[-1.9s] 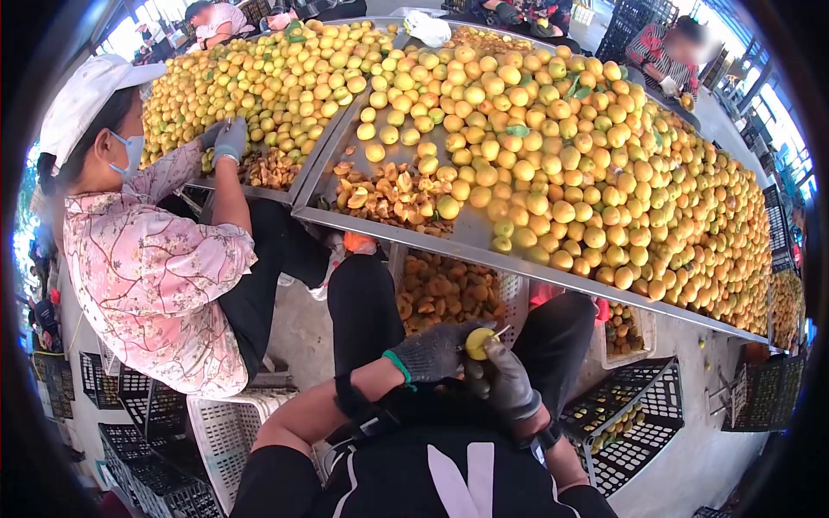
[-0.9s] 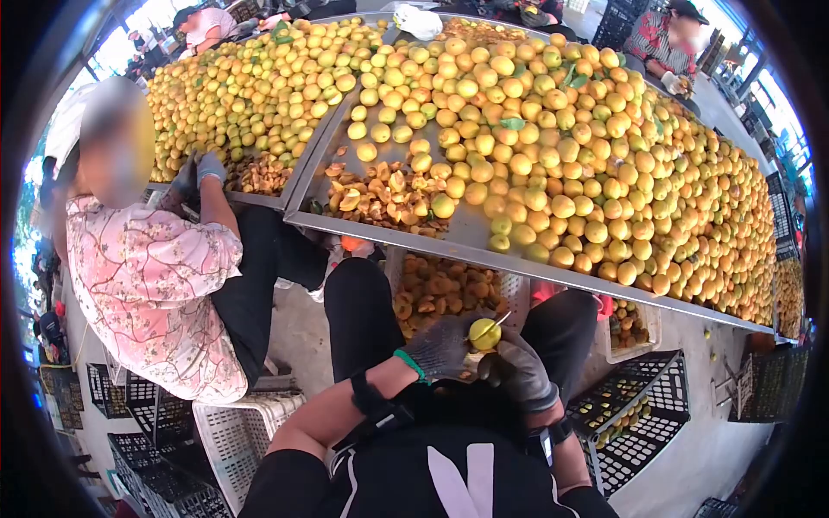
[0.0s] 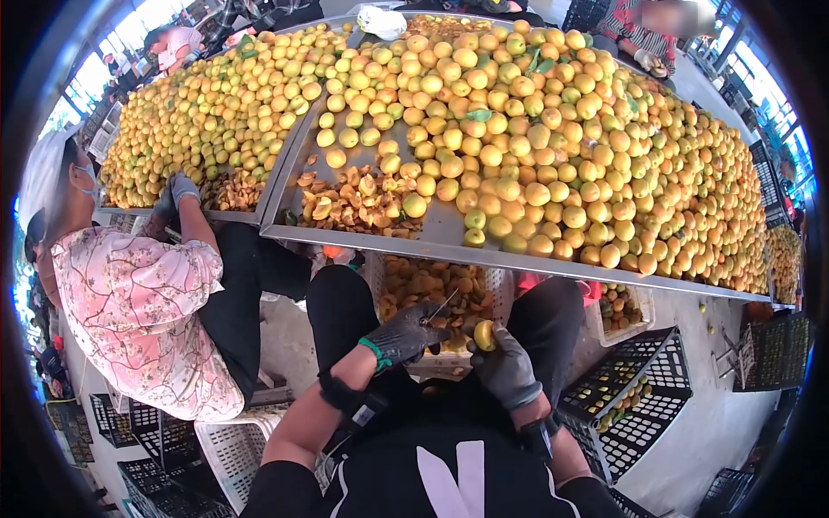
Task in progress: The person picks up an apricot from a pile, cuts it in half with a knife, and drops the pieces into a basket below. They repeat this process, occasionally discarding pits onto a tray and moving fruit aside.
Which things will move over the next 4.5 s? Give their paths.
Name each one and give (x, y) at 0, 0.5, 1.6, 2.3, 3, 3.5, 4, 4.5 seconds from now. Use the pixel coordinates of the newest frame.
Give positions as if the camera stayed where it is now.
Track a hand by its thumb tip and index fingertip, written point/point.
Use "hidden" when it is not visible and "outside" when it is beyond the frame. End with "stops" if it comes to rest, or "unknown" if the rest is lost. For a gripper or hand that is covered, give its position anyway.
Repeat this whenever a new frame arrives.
curved knife with red handle: (440, 308) (457, 342) (442, 389) (457, 366) (471, 346) (475, 333) (474, 339) (450, 315)
yellow apricot: (486, 335) (488, 336) (460, 378) (463, 362) (452, 358) (459, 342) (454, 344) (446, 324)
left hand: (449, 335)/(443, 317) (461, 364)/(454, 338) (452, 401)/(454, 372) (454, 381)/(463, 352) (445, 384)/(447, 351) (446, 357)/(454, 308) (455, 369)/(461, 327) (454, 346)/(456, 333)
right hand: (497, 329)/(484, 321) (488, 352)/(486, 311) (450, 407)/(440, 357) (454, 373)/(447, 330) (458, 358)/(437, 340) (462, 341)/(453, 322) (455, 353)/(449, 334) (467, 338)/(455, 325)

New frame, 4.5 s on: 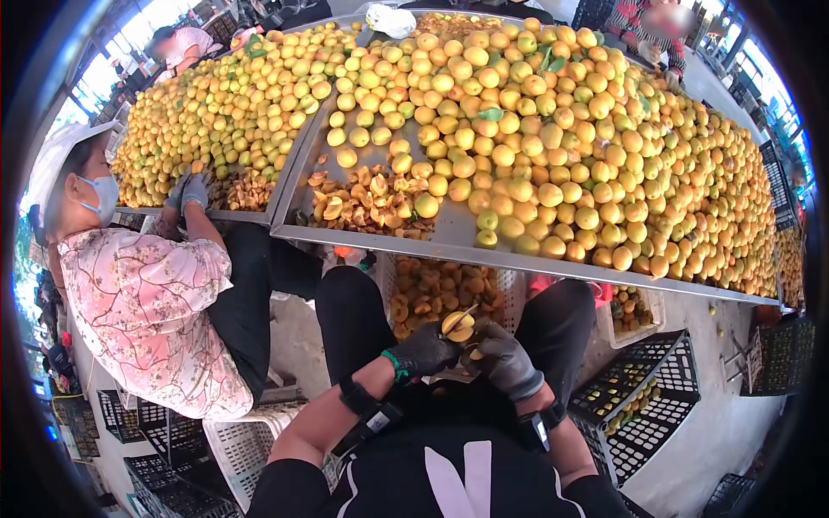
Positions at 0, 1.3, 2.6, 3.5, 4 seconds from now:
curved knife with red handle: (461, 317) (463, 316) (375, 286) (348, 287) (417, 332)
yellow apricot: (457, 326) (475, 331) (456, 306) (396, 236) (440, 315)
left hand: (466, 349)/(467, 336) (470, 349)/(468, 336) (396, 307)/(406, 297) (368, 305)/(379, 294) (426, 338)/(425, 319)
right hand: (479, 341)/(467, 327) (471, 344)/(468, 333) (469, 296)/(453, 294) (403, 237)/(398, 222) (449, 328)/(456, 315)

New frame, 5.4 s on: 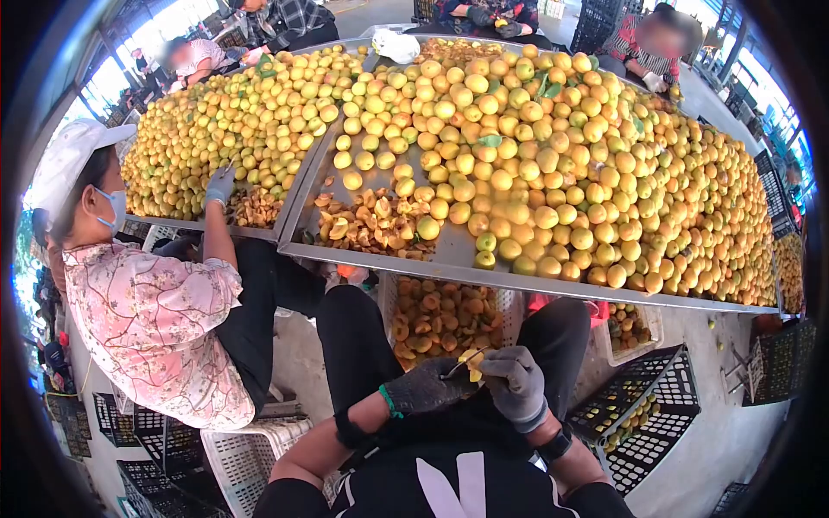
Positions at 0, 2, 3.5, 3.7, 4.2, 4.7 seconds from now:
curved knife with red handle: (460, 364) (421, 318) (444, 346) (431, 323) (460, 355) (462, 361)
yellow apricot: (404, 186) (404, 186) (504, 296) (505, 314) (483, 352) (486, 360)
left hand: (473, 388)/(475, 376) (436, 332)/(430, 346) (441, 379)/(440, 371) (437, 375)/(440, 364) (474, 382)/(468, 366) (477, 377)/(469, 358)
right hand: (488, 371)/(486, 367) (453, 197)/(452, 193) (525, 284)/(506, 278) (522, 306)/(498, 292) (482, 344)/(476, 336) (491, 348)/(476, 341)

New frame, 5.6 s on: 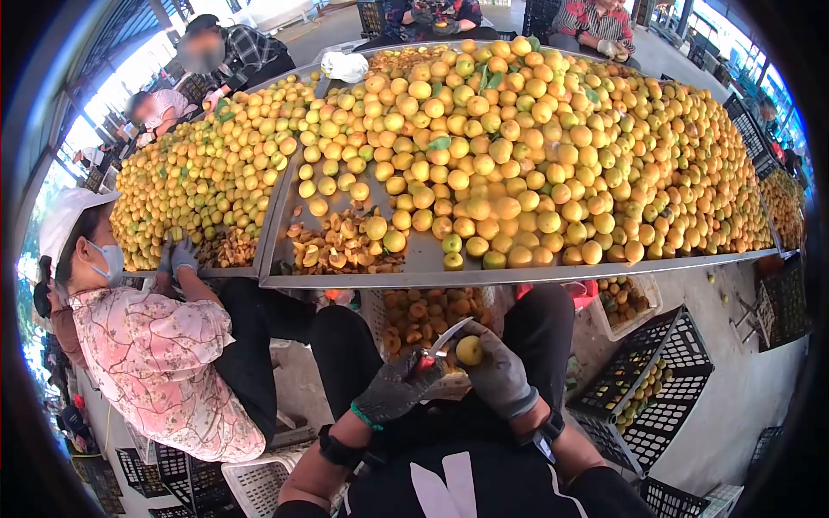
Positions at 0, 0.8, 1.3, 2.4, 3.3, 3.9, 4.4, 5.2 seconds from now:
curved knife with red handle: (443, 341) (453, 368) (465, 393) (440, 374) (442, 388) (430, 382) (431, 377) (434, 361)
yellow apricot: (469, 350) (471, 368) (473, 379) (473, 363) (453, 380) (444, 369) (442, 365) (438, 354)
left hand: (441, 379)/(435, 362) (451, 400)/(448, 380) (445, 401)/(450, 375) (448, 394)/(438, 364) (431, 406)/(430, 374) (436, 394)/(429, 372) (436, 394)/(426, 372) (422, 379)/(415, 350)
right hand: (478, 339)/(461, 330) (467, 387)/(466, 358) (455, 402)/(467, 368) (468, 390)/(466, 345) (436, 407)/(445, 367) (438, 390)/(430, 359) (437, 379)/(427, 348) (436, 360)/(427, 341)

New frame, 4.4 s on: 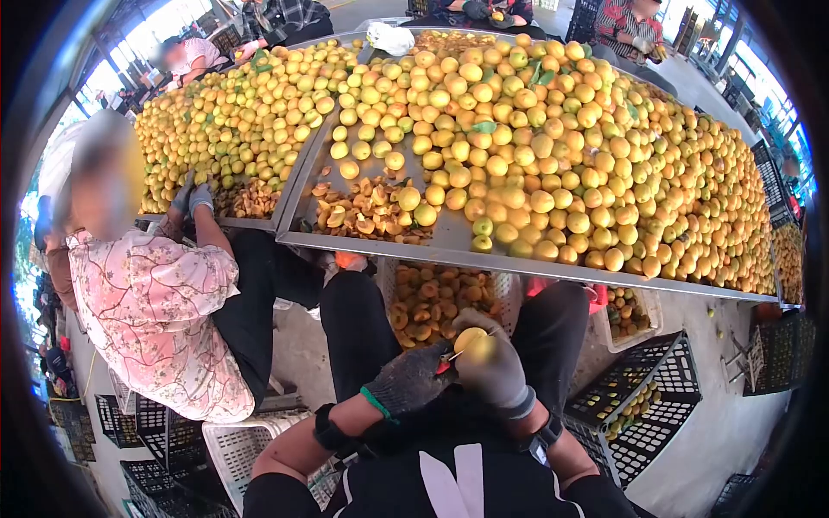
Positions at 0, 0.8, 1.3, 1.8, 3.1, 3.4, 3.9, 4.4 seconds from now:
curved knife with red handle: (452, 357) (456, 341) (489, 329) hidden (462, 298) (423, 285) (381, 271) (400, 266)
left hand: (455, 376)/(446, 352) (441, 358)/(438, 328) (459, 365)/(459, 306) (475, 372)/(482, 321) (458, 351)/(471, 334) (445, 333)/(453, 315) (416, 289)/(420, 277) (420, 305)/(431, 296)
right hand: (470, 358)/(458, 326) (467, 339)/(457, 319) (477, 343)/(463, 328) (475, 347)/(466, 327) (449, 370)/(440, 366) (441, 370)/(432, 356) (435, 371)/(424, 353) (443, 372)/(436, 352)

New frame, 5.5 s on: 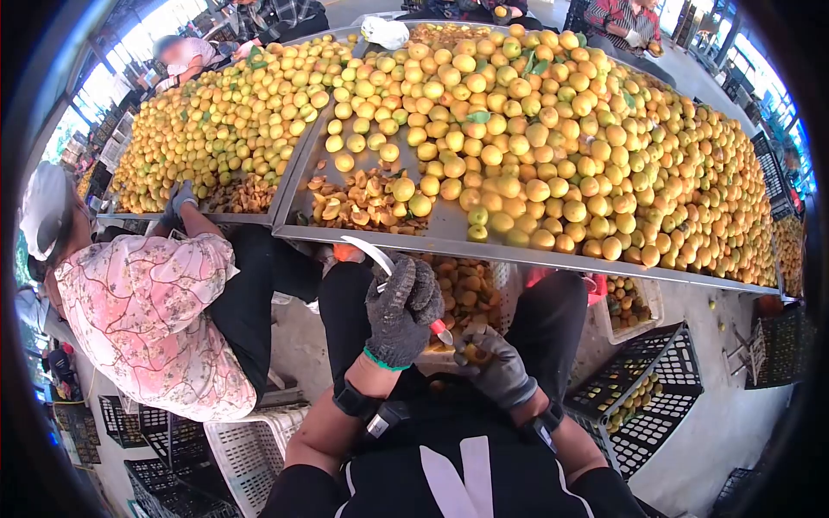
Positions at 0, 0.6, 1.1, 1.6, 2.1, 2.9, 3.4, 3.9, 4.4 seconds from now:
curved knife with red handle: (381, 260) (384, 264) (383, 258) (380, 263) (372, 272) (384, 271) (385, 263) (416, 290) (449, 320)
yellow apricot: (475, 352) (478, 331) (476, 342) (457, 354) (457, 355) (455, 363) (446, 361) (474, 345) (485, 333)
left hand: (410, 267)/(412, 277) (411, 273)/(418, 284) (412, 266)/(415, 278) (409, 274)/(413, 283) (403, 281)/(407, 286) (405, 271)/(419, 291) (408, 265)/(418, 280) (441, 329)/(438, 320) (447, 353)/(456, 345)
right hand: (484, 340)/(473, 337) (472, 339)/(478, 323) (483, 317)/(457, 324) (471, 328)/(441, 337) (468, 333)/(444, 341) (473, 335)/(450, 344) (460, 334)/(437, 342) (479, 333)/(466, 316) (485, 318)/(471, 317)

